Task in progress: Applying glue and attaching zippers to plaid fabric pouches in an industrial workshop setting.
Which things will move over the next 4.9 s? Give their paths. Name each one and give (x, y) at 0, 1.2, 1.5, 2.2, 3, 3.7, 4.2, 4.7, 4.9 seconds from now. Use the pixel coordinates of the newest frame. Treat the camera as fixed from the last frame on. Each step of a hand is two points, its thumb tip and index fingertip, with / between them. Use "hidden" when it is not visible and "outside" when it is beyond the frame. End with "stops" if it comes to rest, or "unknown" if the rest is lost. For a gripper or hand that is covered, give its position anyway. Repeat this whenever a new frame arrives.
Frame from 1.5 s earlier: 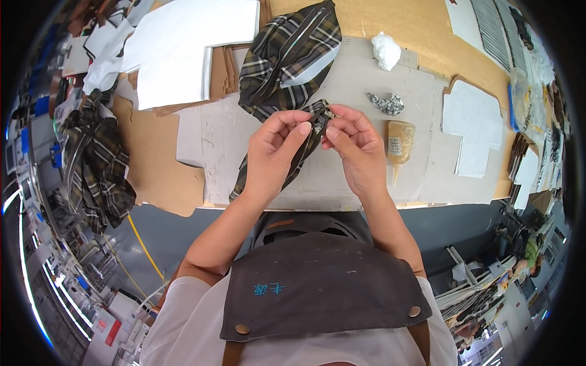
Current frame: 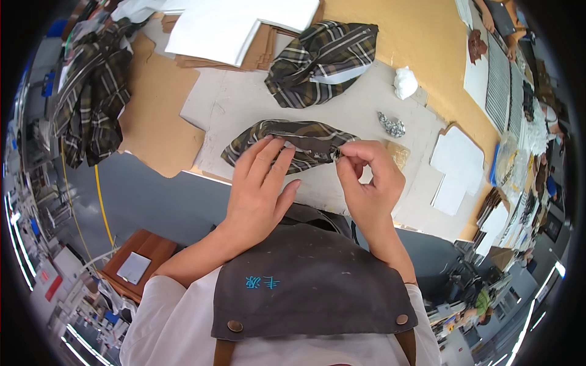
plaid zippered fabric pouch: (295, 145) (304, 151) (306, 153) (308, 150) (309, 137) (311, 134) stops
left hand: (291, 181)/(292, 155) (326, 198)/(328, 191) (329, 203)/(329, 196) (340, 203)/(336, 196) (349, 174)/(352, 162) (356, 171)/(356, 164) (360, 165)/(356, 160) stops
right hand: (342, 156)/(347, 148) (366, 207)/(360, 194) (363, 201)/(361, 198) (390, 192)/(396, 183) (364, 197)/(369, 193) (365, 186)/(370, 184) (369, 179)/(375, 178) stops

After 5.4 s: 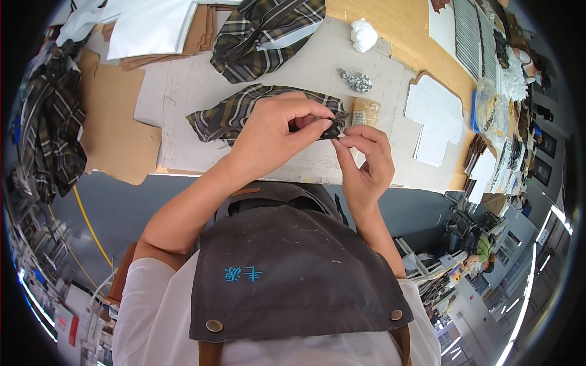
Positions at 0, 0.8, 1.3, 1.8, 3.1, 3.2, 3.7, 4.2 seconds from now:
left hand: (322, 126)/(327, 117) (319, 123)/(318, 121) (319, 125)/(315, 123) (320, 121)/(317, 121) (320, 118)/(318, 118) (321, 119)/(318, 118) (318, 122)/(318, 119) (308, 119)/(306, 116)
right hand: (336, 142)/(347, 137) (334, 134)/(343, 131) (332, 131)/(340, 130) (331, 129)/(339, 126) (335, 128)/(337, 114) (337, 127)/(337, 114) (337, 123)/(336, 117) (352, 115)/(342, 110)

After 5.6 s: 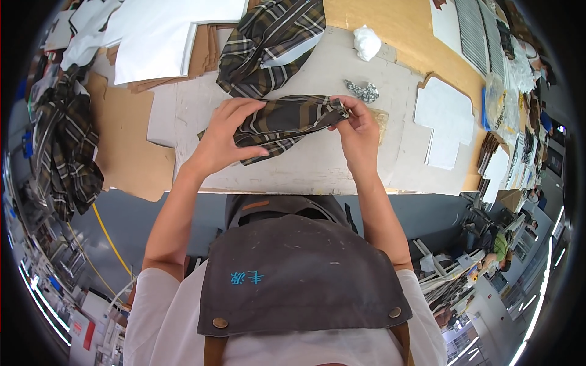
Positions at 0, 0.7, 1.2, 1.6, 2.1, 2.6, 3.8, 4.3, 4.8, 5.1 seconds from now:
plaid zippered fabric pouch: (279, 124) (298, 129) (303, 120) (305, 120) (303, 120) (303, 120) (303, 127) (304, 127) (309, 123) (335, 64)
crumpled white wad: (366, 42) (366, 42) (366, 42) (366, 42) (366, 42) (366, 42) (366, 42) (399, 51) (409, 59) (409, 59)
left hand: (262, 147)/(264, 106) (282, 130)/(281, 124) (286, 118)/(287, 113) (266, 154)/(257, 143) (267, 173)/(261, 171) (265, 171)/(265, 173) (267, 178)/(260, 171) (267, 177)/(265, 168) (264, 176)/(264, 168) (289, 122)/(286, 113)
right hand: (337, 119)/(333, 99) (339, 103)/(345, 89) (305, 151)/(317, 133) (298, 166)/(306, 149) (294, 178)/(294, 167) (283, 179)/(283, 171) (334, 83)/(329, 78) (397, 61)/(404, 41) (331, 82)/(334, 80) (367, 39)/(369, 35)

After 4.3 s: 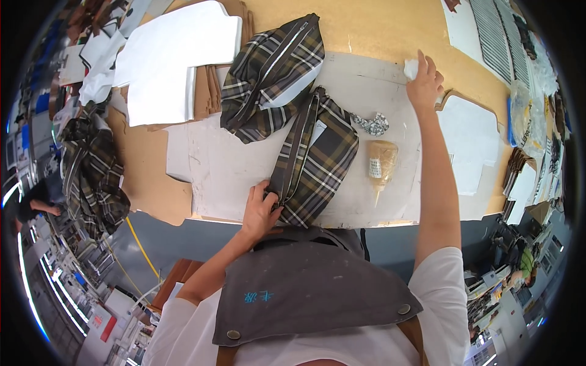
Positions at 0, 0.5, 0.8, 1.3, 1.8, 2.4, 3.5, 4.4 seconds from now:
plaid zippered fabric pouch: (313, 160) (315, 159) (337, 99) (327, 101) stops
plaid zippered fabric pouch: hidden hidden hidden hidden (85, 165) (85, 165) (144, 197) (252, 210)
crumpled white wad: (413, 70) (422, 80) stops
left hand: (278, 208)/(275, 201) (274, 208)/(273, 202) (293, 161)/(289, 154) (277, 150)/(273, 138) (173, 168)/(173, 162) (92, 195)/(87, 192) (111, 225)/(106, 223) (232, 218)/(232, 213)
right hand: (413, 80)/(418, 56) (337, 115)/(342, 111) (374, 62)/(376, 56) (380, 137)/(392, 119) (377, 154)/(400, 134) (265, 129)/(263, 123) (251, 159)/(256, 165) (274, 188)/(264, 177)

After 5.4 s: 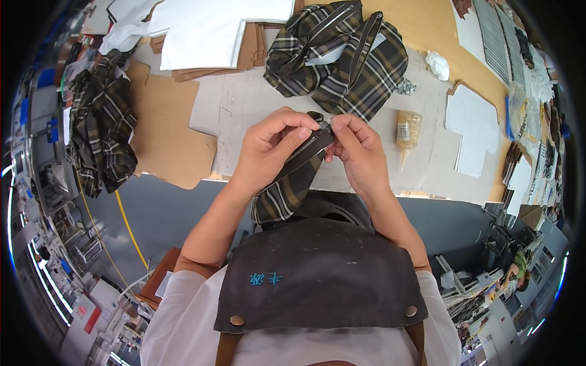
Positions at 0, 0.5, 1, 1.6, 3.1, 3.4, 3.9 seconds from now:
plaid zippered fabric pouch: (291, 174) (298, 172) (304, 175) (304, 174) (315, 181) (321, 177) (321, 177)
left hand: (305, 132)/(313, 128) (310, 122)/(315, 119) (320, 132)/(324, 126) (313, 145)/(322, 143) (338, 138)/(338, 121) (344, 137)/(342, 120) (338, 137)/(336, 121)
right hand: (338, 122)/(327, 127) (333, 133)/(333, 117) (342, 135)/(342, 121) (342, 146)/(341, 131) (360, 149)/(359, 127) (365, 144)/(362, 127) (355, 139)/(355, 132)

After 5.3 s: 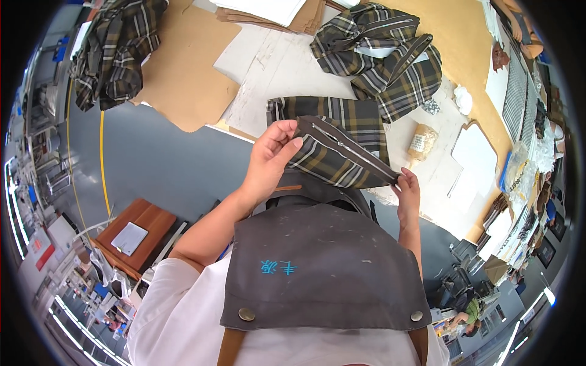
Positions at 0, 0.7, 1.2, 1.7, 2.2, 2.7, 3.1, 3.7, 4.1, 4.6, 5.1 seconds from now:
plaid zippered fabric pouch: (334, 142) (335, 135) (336, 130) (337, 129) (339, 127) (341, 127) (344, 129) (349, 129) (348, 125) (342, 122) (338, 122)
left hand: (302, 141)/(300, 127) (318, 123)/(328, 121) (324, 116)/(331, 119) (329, 112)/(334, 116) (332, 111)/(335, 114) (336, 115)/(339, 114) (334, 121)/(335, 116) (338, 120)/(344, 116) (342, 116)/(339, 110) (330, 122)/(324, 119) (320, 121)/(320, 119)
right hand: (405, 174)/(405, 167) (342, 125)/(339, 117) (344, 117)/(341, 111) (348, 115)/(342, 114) (350, 118)/(350, 112) (351, 122)/(352, 114) (356, 123)/(358, 118) (361, 123)/(355, 117) (356, 123)/(354, 120) (342, 122)/(343, 118) (341, 122)/(341, 118)

